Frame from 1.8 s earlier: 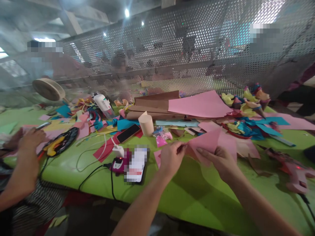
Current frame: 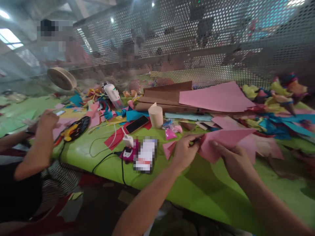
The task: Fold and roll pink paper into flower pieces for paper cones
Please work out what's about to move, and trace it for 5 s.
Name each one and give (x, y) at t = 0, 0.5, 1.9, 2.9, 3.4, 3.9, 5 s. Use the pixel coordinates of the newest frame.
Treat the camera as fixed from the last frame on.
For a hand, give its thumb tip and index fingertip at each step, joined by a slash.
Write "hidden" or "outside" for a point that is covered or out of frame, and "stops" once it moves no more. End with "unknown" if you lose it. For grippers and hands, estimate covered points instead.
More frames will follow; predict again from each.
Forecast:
partly folded pink paper sheet: (221, 142) (220, 142) (218, 142) (224, 138) (219, 135) stops
left hand: (199, 142)/(205, 135) (198, 142)/(200, 140) (195, 141)/(200, 140) (202, 143)/(207, 133) (200, 143)/(203, 129) (202, 145)/(202, 130) (199, 145)/(202, 142)
right hand: (209, 141)/(208, 146) (208, 143)/(207, 142) (205, 146)/(206, 144) (211, 139)/(209, 139) (211, 141)/(207, 139) (206, 143)/(207, 145) (207, 142)/(209, 148)

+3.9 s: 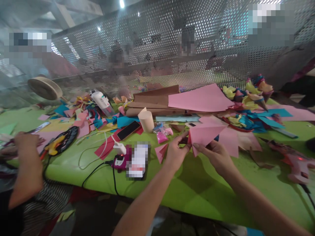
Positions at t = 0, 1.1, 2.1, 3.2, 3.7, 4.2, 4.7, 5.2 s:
partly folded pink paper sheet: (204, 136) (205, 134) (199, 142) (201, 143) (202, 141) (201, 140) (204, 138) (207, 139)
left hand: (192, 146)/(190, 131) (189, 146)/(192, 143) (185, 142)/(189, 140) (188, 143)/(189, 141) (190, 143)/(189, 143) (186, 141)/(188, 139) (191, 141)/(192, 134) (192, 146)/(192, 132)
right hand: (194, 144)/(195, 146) (195, 143)/(198, 148) (193, 149)/(194, 149) (192, 149)/(192, 152) (192, 148)/(192, 149) (192, 148)/(193, 152) (192, 144)/(192, 148) (195, 144)/(202, 155)

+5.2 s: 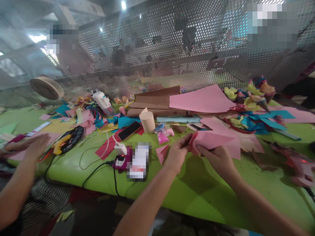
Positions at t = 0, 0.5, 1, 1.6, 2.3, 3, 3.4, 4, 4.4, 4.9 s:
partly folded pink paper sheet: (209, 140) (206, 139) (206, 137) (200, 137) (209, 146) (201, 143) (204, 150) (202, 154) (204, 155) (195, 144)
left hand: (193, 147)/(194, 133) (195, 142)/(195, 135) (202, 150)/(199, 133) (187, 146)/(190, 137) (189, 148)/(195, 142) (179, 142)/(183, 137) (182, 144)/(191, 139) (182, 144)/(187, 134) (186, 145)/(188, 140) (181, 138)/(174, 131)
right hand: (197, 145)/(203, 156) (194, 146)/(196, 144) (198, 143)/(197, 144) (208, 138)/(217, 125) (211, 142)/(208, 136) (212, 142)/(209, 133) (207, 142)/(203, 140) (201, 147)/(199, 144) (202, 147)/(202, 145) (208, 146)/(199, 131)

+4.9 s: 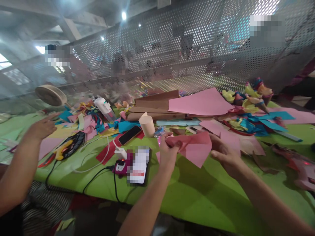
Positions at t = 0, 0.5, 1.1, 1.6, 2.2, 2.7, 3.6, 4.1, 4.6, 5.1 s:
partly folded pink paper sheet: (194, 147) (204, 151) (206, 151) (208, 150) (215, 154) (201, 143) (200, 150) (200, 150) (192, 135) (217, 139)
left hand: (181, 142)/(173, 135) (185, 148)/(185, 143) (181, 150)/(189, 143) (191, 151)/(194, 148) (190, 151)/(194, 149) (179, 143)/(179, 137) (185, 147)/(184, 138) (180, 146)/(182, 140) (175, 143)/(174, 140) (194, 156)/(198, 141)
right hand: (207, 149)/(198, 134) (207, 148)/(203, 142) (211, 147)/(206, 141) (207, 145)/(207, 140) (213, 146)/(213, 144) (222, 137)/(221, 133) (206, 143)/(204, 144) (215, 142)/(211, 135) (187, 162)/(181, 160) (202, 144)/(205, 146)

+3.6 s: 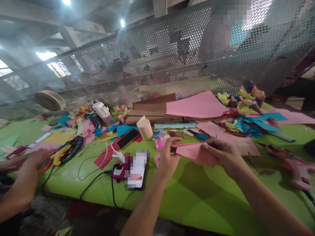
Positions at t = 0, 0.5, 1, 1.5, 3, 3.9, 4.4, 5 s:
partly folded pink paper sheet: (197, 153) (196, 153) (188, 138) (212, 141) (200, 136) (205, 138) (209, 143) (201, 141)
left hand: (182, 150)/(181, 141) (178, 149)/(179, 143) (172, 146)/(171, 143) (191, 158)/(194, 143) (190, 152)/(188, 152) (191, 153)/(189, 151) (190, 155)/(190, 151) (182, 152)/(187, 145)
right hand: (202, 145)/(201, 147) (211, 144)/(207, 137) (184, 164)/(179, 163) (198, 147)/(201, 148) (193, 148)/(195, 149) (192, 149)/(194, 149) (196, 145)/(200, 154) (212, 137)/(215, 138)

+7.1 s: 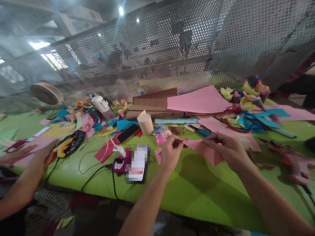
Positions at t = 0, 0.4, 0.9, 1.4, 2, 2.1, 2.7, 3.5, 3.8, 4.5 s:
partly folded pink paper sheet: (204, 149) (206, 150) (204, 149) (206, 158) (206, 158) (206, 158) (209, 165) (206, 163) (208, 157) (204, 154)
left hand: (183, 143)/(185, 142) (184, 144)/(187, 143) (182, 143)/(183, 143) (186, 147)/(188, 139) (188, 145)/(188, 143) (188, 145)/(188, 144) (193, 147)/(195, 147) (196, 147)/(193, 148) (184, 139)/(184, 140) (190, 147)/(194, 147)
right hand: (203, 140)/(205, 143) (204, 140)/(206, 143) (202, 141)/(204, 143) (196, 146)/(197, 148) (197, 145)/(197, 147) (196, 145)/(195, 144) (194, 146)/(196, 148) (194, 146)/(195, 149) (201, 142)/(199, 140) (198, 144)/(198, 145)

